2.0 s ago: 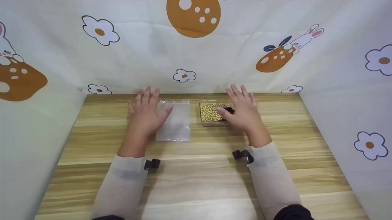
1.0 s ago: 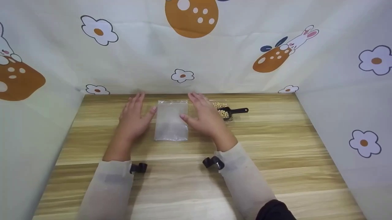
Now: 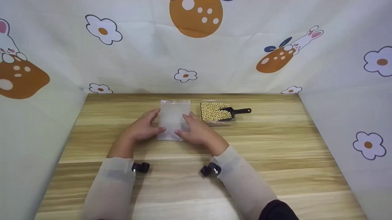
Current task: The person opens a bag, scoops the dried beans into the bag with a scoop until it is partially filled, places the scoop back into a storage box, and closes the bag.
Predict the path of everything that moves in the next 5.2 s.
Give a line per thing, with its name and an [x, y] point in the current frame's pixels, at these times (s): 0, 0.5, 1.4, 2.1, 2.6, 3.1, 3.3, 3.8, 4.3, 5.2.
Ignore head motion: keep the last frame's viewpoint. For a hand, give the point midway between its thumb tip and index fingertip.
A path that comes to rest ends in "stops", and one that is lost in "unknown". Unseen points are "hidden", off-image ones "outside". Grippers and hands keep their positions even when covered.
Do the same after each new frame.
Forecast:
clear plastic zip bag: [174, 120] [175, 120] [169, 120] [167, 118] [169, 117] [178, 115] [183, 114] [187, 112] [190, 116] [195, 122]
left hand: [160, 120] [161, 127] [154, 115] [148, 107] [149, 106] [157, 105] [162, 104] [167, 101] [173, 103] [190, 107]
right hand: [177, 124] [178, 128] [177, 119] [181, 111] [184, 108] [193, 107] [198, 107] [201, 108] [201, 104] [197, 106]

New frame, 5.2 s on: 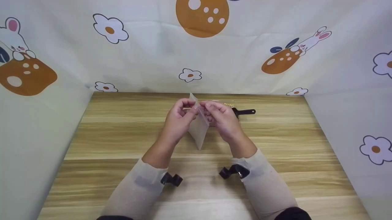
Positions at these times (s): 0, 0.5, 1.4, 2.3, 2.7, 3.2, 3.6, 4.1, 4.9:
clear plastic zip bag: [198, 122] [200, 123] [202, 126] [202, 125] [203, 125] [201, 117] [201, 113] stops
left hand: [194, 107] [196, 108] [199, 110] [199, 111] [197, 111] [194, 110] [189, 107] [182, 106] [186, 104]
right hand: [201, 106] [197, 110] [198, 110] [198, 111] [198, 112] [202, 110] [207, 107] [213, 106] [211, 105]

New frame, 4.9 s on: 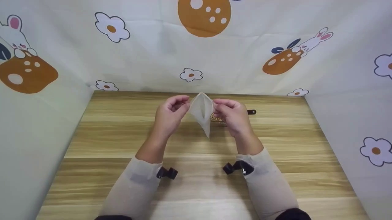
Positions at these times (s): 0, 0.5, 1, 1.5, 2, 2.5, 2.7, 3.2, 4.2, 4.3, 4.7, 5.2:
black plastic scoop: [251, 112] [251, 112] [251, 112] [251, 112] [251, 112] [251, 112] [251, 112] [251, 112] [251, 112] [251, 112] [251, 112] [234, 112]
left hand: [187, 103] [191, 110] [194, 111] [195, 113] [194, 111] [197, 113] [195, 111] [190, 107] stops
right hand: [211, 105] [210, 105] [209, 105] [209, 106] [207, 106] [207, 106] [206, 106] [216, 101] [248, 99] [248, 100] [243, 108] [238, 114]

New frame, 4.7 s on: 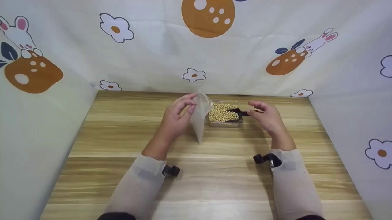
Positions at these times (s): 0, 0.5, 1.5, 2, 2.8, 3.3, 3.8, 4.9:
black plastic scoop: [238, 114] [238, 114] [237, 114] [237, 114] [236, 111] [235, 106] [231, 98] [211, 95]
right hand: [246, 109] [241, 114] [240, 115] [240, 115] [241, 113] [242, 108] [239, 101] [218, 94]

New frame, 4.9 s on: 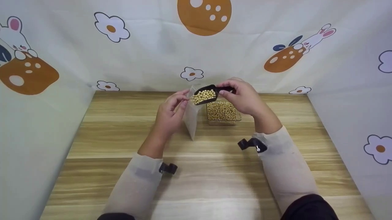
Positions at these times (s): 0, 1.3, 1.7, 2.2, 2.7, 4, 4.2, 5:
black plastic scoop: [209, 94] [215, 92] [232, 98] [239, 105] [240, 103] [232, 106] [231, 107] [228, 108]
right hand: [217, 92] [222, 91] [239, 98] [246, 105] [247, 102] [235, 106] [234, 106] [228, 108]

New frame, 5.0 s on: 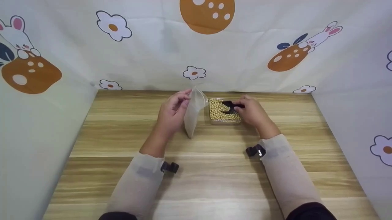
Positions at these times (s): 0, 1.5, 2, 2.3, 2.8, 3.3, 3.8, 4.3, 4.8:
black plastic scoop: [230, 107] [237, 105] [237, 100] [235, 96] [223, 93] [214, 93] [210, 93] [210, 92] [217, 95]
right hand: [231, 108] [244, 106] [244, 102] [242, 97] [231, 94] [222, 92] [218, 92] [218, 91] [225, 94]

